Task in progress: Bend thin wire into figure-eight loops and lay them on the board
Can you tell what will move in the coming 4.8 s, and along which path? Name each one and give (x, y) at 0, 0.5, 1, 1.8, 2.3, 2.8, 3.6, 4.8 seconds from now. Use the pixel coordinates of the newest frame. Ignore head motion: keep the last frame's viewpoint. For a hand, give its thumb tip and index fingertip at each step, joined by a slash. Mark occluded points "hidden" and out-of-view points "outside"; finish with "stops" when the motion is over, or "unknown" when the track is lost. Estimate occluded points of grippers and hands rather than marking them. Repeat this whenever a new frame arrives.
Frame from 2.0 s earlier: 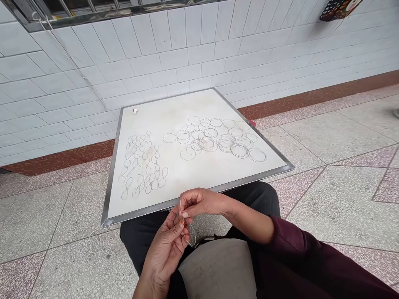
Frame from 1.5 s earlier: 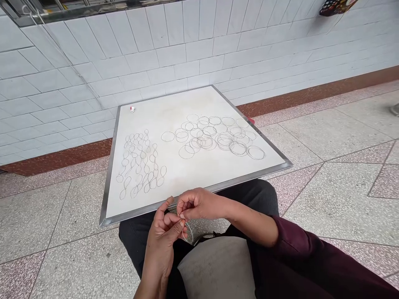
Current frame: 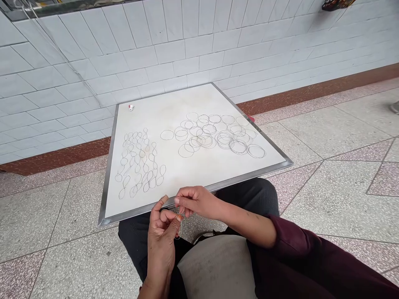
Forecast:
left hand: (179, 212)/(166, 198) (179, 216)/(166, 199) (179, 218)/(163, 199) (174, 218)/(168, 217) (170, 220)/(170, 219) (171, 219)/(169, 214) (171, 213)/(161, 197) (183, 220)/(172, 199)
right hand: (173, 201)/(179, 209) (178, 218)/(176, 215) (178, 216)/(174, 214) (174, 215)/(178, 216) (175, 212)/(176, 215) (174, 211)/(178, 212) (179, 215)/(181, 214) (180, 218)/(182, 218)

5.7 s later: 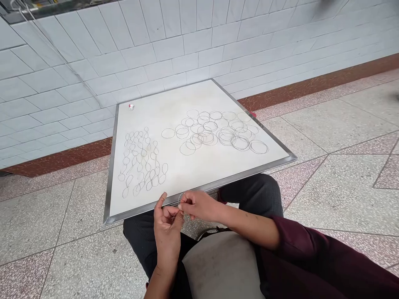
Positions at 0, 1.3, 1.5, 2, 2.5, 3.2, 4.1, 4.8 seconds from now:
left hand: (182, 208)/(165, 194) (181, 208)/(171, 195) (183, 209)/(173, 196) (181, 209)/(171, 195) (173, 207)/(169, 198) (178, 211)/(168, 199) (186, 216)/(173, 196) (182, 212)/(169, 197)

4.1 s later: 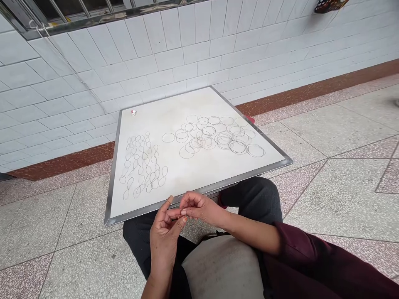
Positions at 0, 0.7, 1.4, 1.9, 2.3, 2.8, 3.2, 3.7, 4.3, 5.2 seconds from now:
left hand: (184, 215)/(172, 197) (180, 212)/(168, 198) (181, 211)/(170, 198) (180, 210)/(170, 198) (183, 212)/(170, 197) (180, 210)/(168, 198) (177, 210)/(168, 198) (182, 212)/(172, 199) (179, 211)/(175, 202) (183, 212)/(178, 201)
right hand: (182, 213)/(182, 209) (183, 208)/(183, 211) (182, 205)/(183, 208) (183, 207)/(182, 208) (183, 207)/(184, 208) (183, 205)/(180, 208) (182, 204)/(180, 208) (183, 206)/(178, 210) stops

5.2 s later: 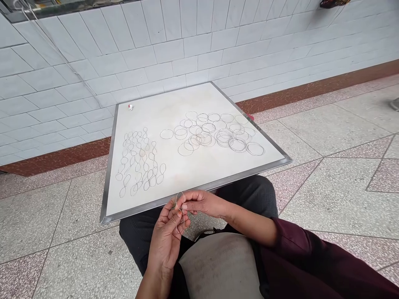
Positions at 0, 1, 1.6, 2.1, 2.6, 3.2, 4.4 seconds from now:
thin wire loop: (181, 212) (180, 213) (180, 211) (180, 211) (178, 209) (175, 206) (173, 202)
left hand: (182, 211)/(176, 199) (182, 213)/(169, 198) (180, 211)/(169, 199) (182, 212)/(168, 197) (179, 208)/(163, 195) (176, 207)/(164, 194) (175, 203)/(163, 193)
right hand: (182, 208)/(177, 210) (181, 210)/(179, 212) (180, 210)/(180, 209) (176, 211)/(180, 210) (175, 212)/(179, 209) (175, 206)/(179, 207) (172, 199)/(175, 202)

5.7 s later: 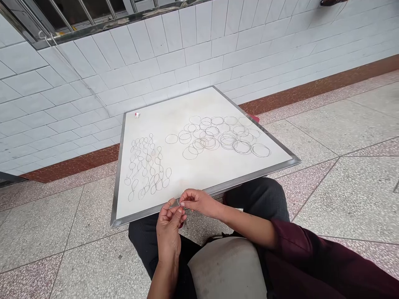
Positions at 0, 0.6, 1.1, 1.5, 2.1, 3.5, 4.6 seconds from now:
thin wire loop: (181, 208) (182, 208) (183, 208) (183, 211) (192, 222) (198, 220) (195, 221)
left hand: (181, 207)/(174, 200) (181, 209)/(175, 202) (185, 211)/(175, 202) (184, 214)/(173, 204) (193, 221)/(175, 207) (196, 221)/(186, 202) (193, 219)/(175, 202)
right hand: (179, 205)/(181, 205) (182, 203)/(183, 204) (181, 207)/(182, 203) (185, 214)/(184, 211) (192, 223)/(191, 220) (201, 223)/(200, 215) (197, 224)/(196, 220)

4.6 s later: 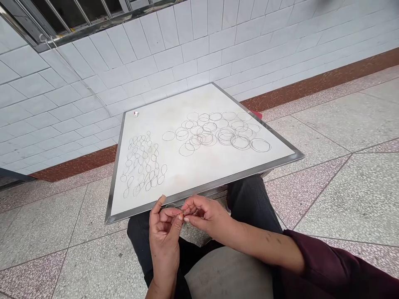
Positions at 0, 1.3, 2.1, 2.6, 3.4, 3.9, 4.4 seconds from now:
thin wire loop: (183, 216) (182, 210) (183, 203) (182, 203) (176, 208) (178, 205) (180, 202)
left hand: (180, 214)/(163, 197) (179, 205)/(173, 196) (180, 201)/(172, 194) (179, 201)/(171, 193) (174, 203)/(169, 193) (177, 202)/(174, 192) (180, 199)/(175, 189)
right hand: (185, 220)/(183, 216) (187, 215)/(183, 211) (185, 208)/(184, 204) (184, 208)/(183, 208) (182, 211)/(177, 212) (185, 210)/(178, 212) (186, 205)/(180, 207)

